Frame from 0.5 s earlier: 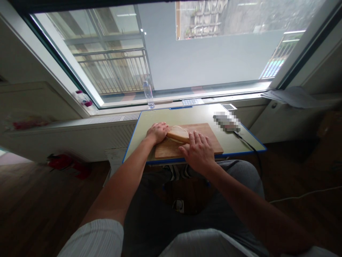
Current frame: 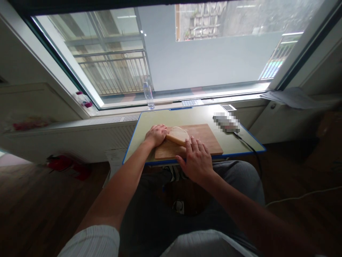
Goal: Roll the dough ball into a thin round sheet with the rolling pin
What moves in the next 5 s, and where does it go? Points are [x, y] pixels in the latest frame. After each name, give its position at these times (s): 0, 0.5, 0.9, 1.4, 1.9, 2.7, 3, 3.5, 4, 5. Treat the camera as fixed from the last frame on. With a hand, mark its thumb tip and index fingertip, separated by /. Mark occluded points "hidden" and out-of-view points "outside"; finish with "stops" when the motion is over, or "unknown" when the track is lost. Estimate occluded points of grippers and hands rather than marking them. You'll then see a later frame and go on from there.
wooden rolling pin: [176, 141] [175, 143] [179, 132] [178, 129] [178, 131] [180, 132] [181, 132] [179, 133] [179, 134] [181, 134]
left hand: [165, 129]/[167, 128] [165, 128]/[162, 134] [165, 122]/[161, 131] [167, 126]/[163, 128] [170, 127]/[169, 129] [174, 129]/[170, 130] [175, 130]/[170, 128] [174, 128]/[168, 122] [172, 126]/[169, 124] [172, 129]/[171, 128]
right hand: [178, 155]/[186, 139] [186, 151]/[184, 144] [191, 134]/[190, 131] [189, 121]/[186, 123] [185, 122]/[183, 126] [187, 125]/[188, 127] [188, 125]/[189, 127] [185, 124]/[188, 113] [185, 125]/[186, 124] [190, 128]/[191, 131]

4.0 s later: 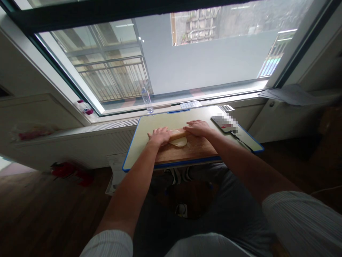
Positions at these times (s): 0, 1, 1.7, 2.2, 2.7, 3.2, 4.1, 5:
wooden rolling pin: [178, 136] [180, 137] [181, 139] [181, 139] [182, 141] [183, 141] [185, 143] [182, 141]
left hand: [170, 129]/[167, 127] [171, 132]/[170, 131] [171, 134]/[170, 132] [171, 134]/[170, 133] [171, 136]/[169, 134] [171, 137]/[169, 134] [172, 142]/[169, 135] [172, 138]/[169, 135]
right hand: [184, 128]/[185, 126] [188, 131]/[190, 133] [189, 132]/[193, 133] [190, 133]/[194, 130] [191, 134]/[196, 129] [193, 138]/[197, 130] [194, 145]/[199, 135] [191, 136]/[196, 130]

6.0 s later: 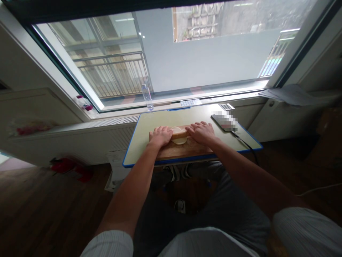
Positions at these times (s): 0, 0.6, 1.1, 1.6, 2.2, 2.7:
wooden rolling pin: [180, 135] [179, 133] [179, 133] [179, 131] [178, 129] [178, 127]
left hand: [172, 129]/[168, 128] [172, 127]/[169, 126] [172, 126]/[170, 127] [172, 125]/[170, 126] [168, 119]/[167, 122] [165, 113]/[163, 112]
right hand: [187, 129]/[188, 130] [186, 126]/[187, 128] [185, 124]/[187, 126] [184, 123]/[187, 125] [182, 120]/[186, 121] [183, 117]/[189, 116]

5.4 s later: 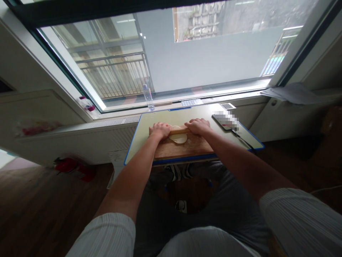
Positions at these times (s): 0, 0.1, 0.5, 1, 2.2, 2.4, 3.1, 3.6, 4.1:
wooden rolling pin: [179, 131] [179, 132] [179, 132] [180, 133] [180, 136] [180, 137] [181, 141] [181, 142] [181, 139]
left hand: [170, 126]/[169, 127] [170, 126]/[168, 127] [169, 126]/[168, 129] [169, 127]/[168, 130] [170, 133]/[165, 130] [170, 135]/[164, 130] [170, 143]/[163, 134] [171, 146]/[164, 136] [171, 138]/[165, 132]
right hand: [186, 123]/[189, 126] [186, 123]/[189, 126] [188, 124]/[190, 127] [188, 129]/[188, 131] [188, 130]/[193, 128] [189, 131]/[194, 126] [191, 141]/[197, 130] [189, 143]/[198, 132] [186, 135]/[195, 126]

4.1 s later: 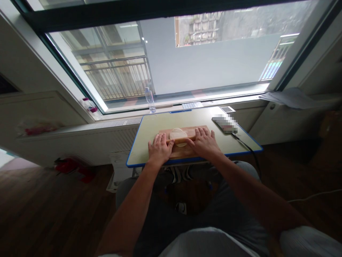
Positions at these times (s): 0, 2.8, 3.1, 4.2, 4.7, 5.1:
wooden rolling pin: [181, 141] [178, 131] [178, 130] [174, 131] [174, 132] [178, 132]
right hand: [187, 137]/[195, 129] [181, 121]/[185, 122] [180, 119]/[186, 121] [179, 120]/[181, 119] [183, 125]/[185, 126] [184, 128]/[187, 130]

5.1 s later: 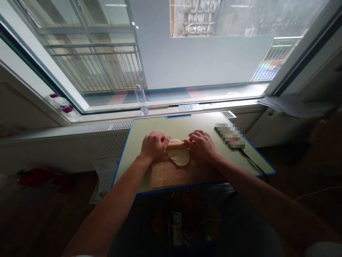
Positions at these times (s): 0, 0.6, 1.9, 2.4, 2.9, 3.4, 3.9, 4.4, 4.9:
wooden rolling pin: [177, 146] [183, 152] [180, 149] [180, 150] [181, 151] stops
left hand: [169, 137]/[165, 143] [175, 149]/[174, 151] unknown
right hand: [185, 142]/[187, 144] [194, 156]/[194, 152] [181, 137]/[185, 131] [184, 138]/[187, 132] [184, 140]/[187, 134] [184, 141]/[188, 135] [185, 142]/[188, 136] [186, 142]/[189, 138] [186, 143]/[189, 140]

